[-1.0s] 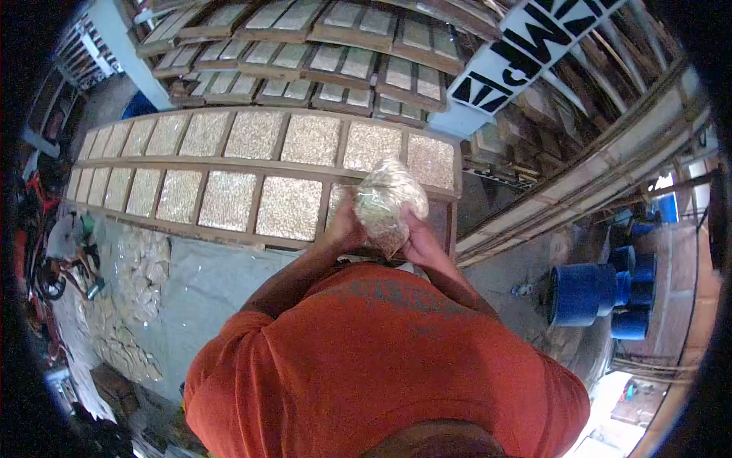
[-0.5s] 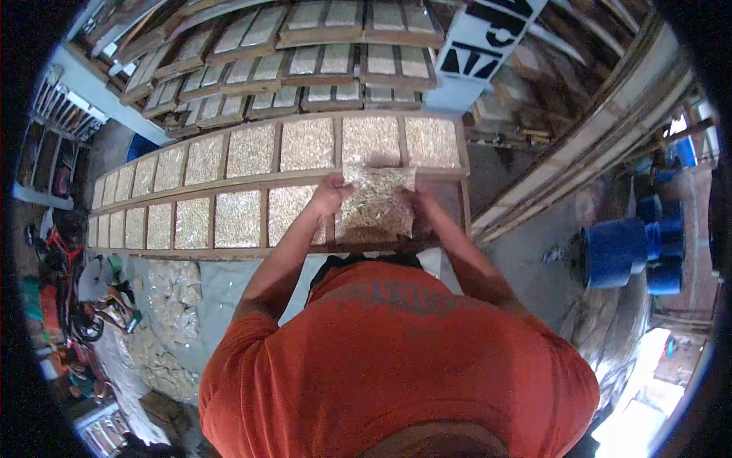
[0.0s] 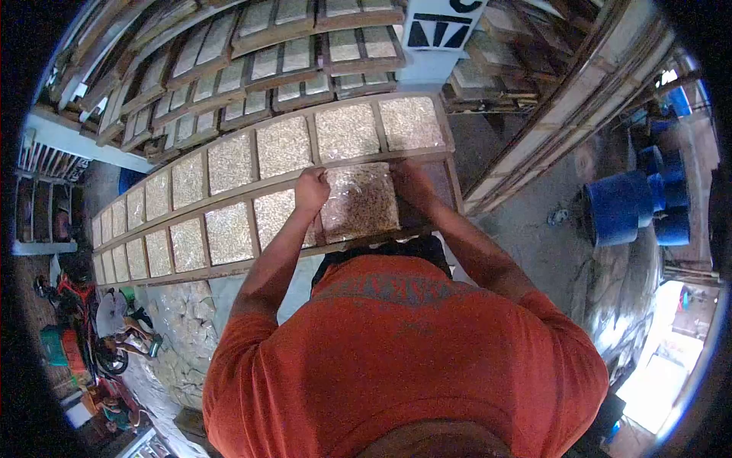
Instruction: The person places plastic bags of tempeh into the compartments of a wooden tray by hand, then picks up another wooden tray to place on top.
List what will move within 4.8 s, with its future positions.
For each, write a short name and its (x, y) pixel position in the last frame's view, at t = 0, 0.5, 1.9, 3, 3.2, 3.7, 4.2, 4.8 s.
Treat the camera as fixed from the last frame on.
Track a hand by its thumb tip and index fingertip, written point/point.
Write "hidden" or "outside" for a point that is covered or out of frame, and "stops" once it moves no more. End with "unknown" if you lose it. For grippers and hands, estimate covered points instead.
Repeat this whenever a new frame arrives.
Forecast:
plastic bag of tempeh: (359, 200) (408, 172) (421, 189) (426, 193) (430, 191) (415, 194) (416, 192) (431, 189)
left hand: (326, 174)/(325, 169) (403, 162)/(381, 146) (402, 204)/(392, 192) (442, 178)/(427, 157) (425, 183)/(410, 162) (451, 183)/(436, 161) (443, 186)/(434, 163) (425, 178)/(402, 158)
right hand: (388, 173)/(386, 163) (421, 167)/(418, 156) (456, 204)/(452, 199) (463, 179)/(460, 158) (445, 193)/(441, 160) (462, 187)/(462, 157) (447, 214)/(442, 201) (437, 197)/(437, 161)

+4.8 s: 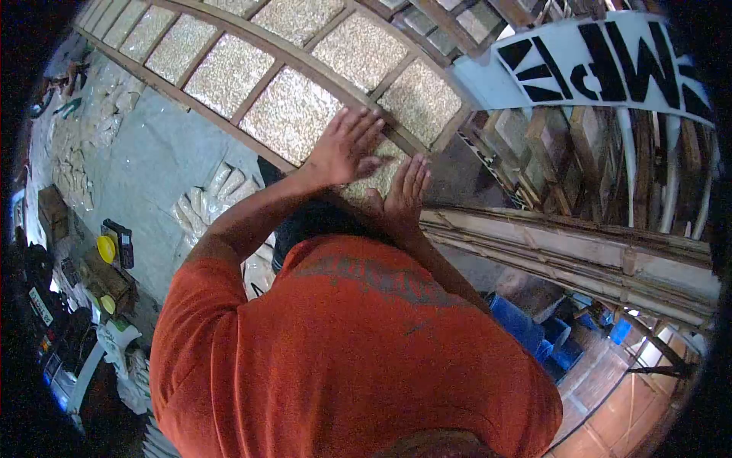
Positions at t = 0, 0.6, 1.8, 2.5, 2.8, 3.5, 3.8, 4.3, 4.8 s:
long empty wooden compartment tray: hidden hidden hidden hidden hidden (36, 205) (125, 170) (94, 97) (105, 66)
left hand: (379, 158)/(380, 118) (295, 172)/(306, 132) (69, 171)/(71, 173) (67, 90)/(78, 79) unknown
right hand: (372, 184)/(407, 155) (376, 72)/(416, 52) unknown

